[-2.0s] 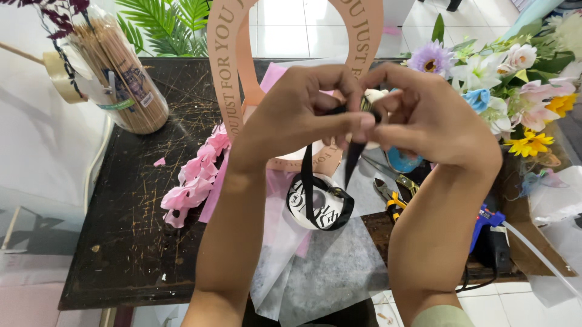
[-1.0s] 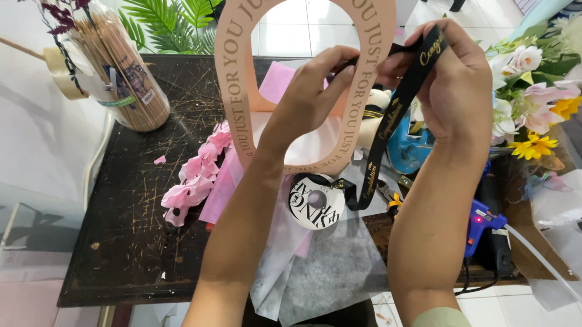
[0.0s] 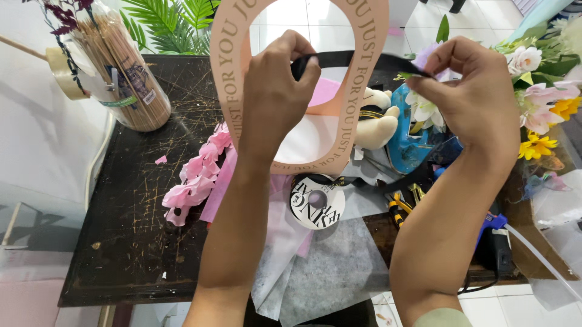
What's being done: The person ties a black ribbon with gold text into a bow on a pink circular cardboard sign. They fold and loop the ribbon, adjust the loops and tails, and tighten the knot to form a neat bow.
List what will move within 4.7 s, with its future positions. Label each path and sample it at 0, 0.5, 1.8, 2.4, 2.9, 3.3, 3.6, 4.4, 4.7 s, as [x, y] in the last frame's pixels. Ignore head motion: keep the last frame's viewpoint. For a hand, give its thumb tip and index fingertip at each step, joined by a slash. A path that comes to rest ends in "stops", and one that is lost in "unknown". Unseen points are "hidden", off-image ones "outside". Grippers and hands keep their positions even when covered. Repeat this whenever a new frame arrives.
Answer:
black ribbon with gold text: [393, 64] [371, 83] [374, 74] [396, 71] [388, 95] [386, 101] [378, 95] [380, 86] [382, 69]
left hand: [313, 60]/[311, 62] [373, 105]/[374, 112] [366, 97]/[368, 99] [359, 103]/[357, 80] [367, 118]/[371, 118] [374, 101]/[375, 90] [364, 74]/[378, 63] [370, 64]/[380, 62] [369, 60]/[371, 63]
right hand: [410, 81]/[430, 75] [396, 98]/[406, 90] [401, 88]/[389, 84] [411, 78]/[410, 65] [400, 122]/[405, 105] [414, 133]/[404, 111] [397, 127]/[403, 118] [391, 116]/[403, 106] [395, 79]/[403, 69]

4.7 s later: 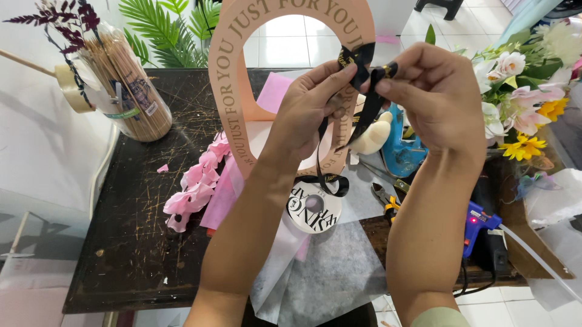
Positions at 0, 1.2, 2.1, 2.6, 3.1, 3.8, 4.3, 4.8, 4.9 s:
black ribbon with gold text: [366, 78] [360, 72] [356, 74] [352, 77] [354, 75] stops
left hand: [353, 70]/[356, 73] [361, 78]/[358, 85] [359, 70]/[348, 79] [359, 75]/[358, 65] [365, 83]/[361, 74] [328, 77]/[322, 97] [348, 75]/[326, 77] [347, 73]/[342, 71] [347, 74]/[341, 75]
right hand: [378, 87]/[385, 78] [366, 65]/[396, 70] [365, 67]/[399, 67] [383, 56]/[408, 56] [384, 64]/[384, 62] [424, 42]/[428, 48] [417, 36]/[425, 23] [388, 48]/[391, 46] [384, 44]/[389, 50]

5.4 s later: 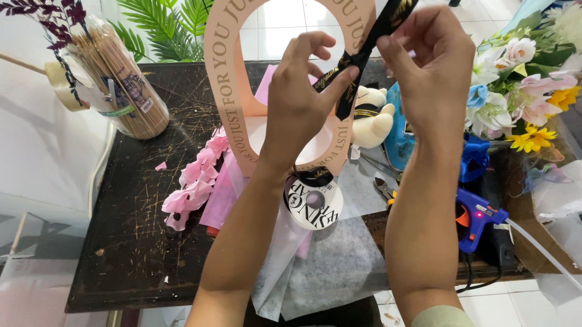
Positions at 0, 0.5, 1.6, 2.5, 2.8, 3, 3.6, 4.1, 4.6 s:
left hand: [354, 70]/[332, 48] [362, 69]/[364, 74] [366, 67]/[349, 61] [348, 54]/[351, 54] [342, 51]/[349, 50] [339, 46]/[346, 47] [339, 48]/[335, 47] [338, 56]/[334, 53] [331, 52]/[328, 48]
right hand: [381, 36]/[400, 37] [353, 94]/[361, 108] [374, 35]/[385, 29] [358, 99]/[344, 82] [350, 113]/[326, 91] [365, 101]/[362, 97] [447, 53]/[433, 59] [406, 45]/[403, 28] [427, 19]/[420, 7]

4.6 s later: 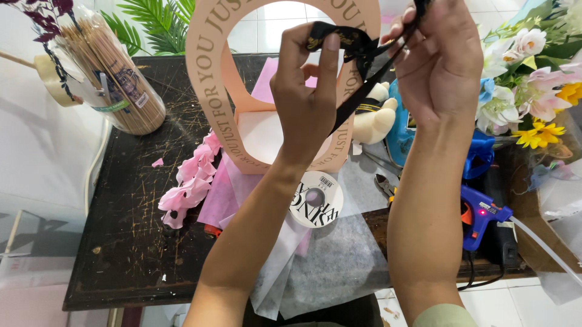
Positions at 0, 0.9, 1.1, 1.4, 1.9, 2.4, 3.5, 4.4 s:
black ribbon with gold text: [366, 53] [365, 51] [367, 41] [356, 43] [363, 33] [371, 57] [365, 45] [358, 57]
left hand: [332, 43]/[328, 39] [349, 44]/[356, 25] [360, 67]/[356, 3] [339, 39]/[352, 29] [336, 37]/[358, 31] [345, 47]/[358, 42] [353, 50]/[360, 42] [355, 58]/[365, 47]
right hand: [434, 7]/outside [372, 48]/[408, 29] [372, 40]/[387, 33] [411, 16]/outside [378, 30]/[387, 12] [389, 60]/[385, 55] [410, 19]/[417, 19] [363, 42]/[367, 33]

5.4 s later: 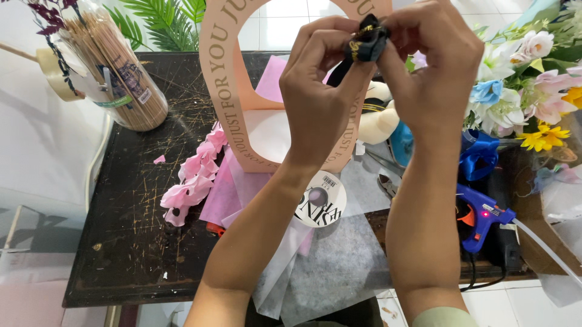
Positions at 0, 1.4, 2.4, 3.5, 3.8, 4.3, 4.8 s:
black ribbon with gold text: [366, 44] [362, 49] [374, 35] [367, 36] [372, 38] stops
left hand: [375, 52]/[364, 46] [374, 70]/[374, 90] [362, 45]/[358, 74] [327, 32]/[317, 38] [332, 28]/[325, 31] [344, 40]/[337, 31] [353, 62]/[341, 58]
right hand: [378, 30]/[384, 30] [381, 45]/[362, 47] [392, 32]/[399, 28] [424, 26]/[445, 36] [434, 25]/[448, 39] [426, 24]/[431, 7] [421, 34]/[428, 33]

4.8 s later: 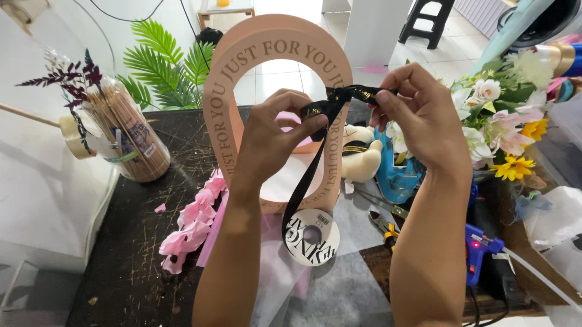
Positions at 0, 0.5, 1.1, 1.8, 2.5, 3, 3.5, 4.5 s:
left hand: [325, 119]/[315, 115] [328, 112]/[321, 125] [324, 108]/[323, 115] [325, 110]/[326, 110] [323, 108]/[323, 108] [324, 108]/[323, 110] [322, 110]/[322, 112] [307, 98]/[305, 111]
right hand: [378, 94]/[384, 92] [372, 96]/[378, 105] [370, 115]/[382, 106] [373, 113]/[368, 116] [373, 115]/[368, 117] [373, 116]/[372, 117] [372, 117]/[370, 119] [366, 91]/[387, 109]

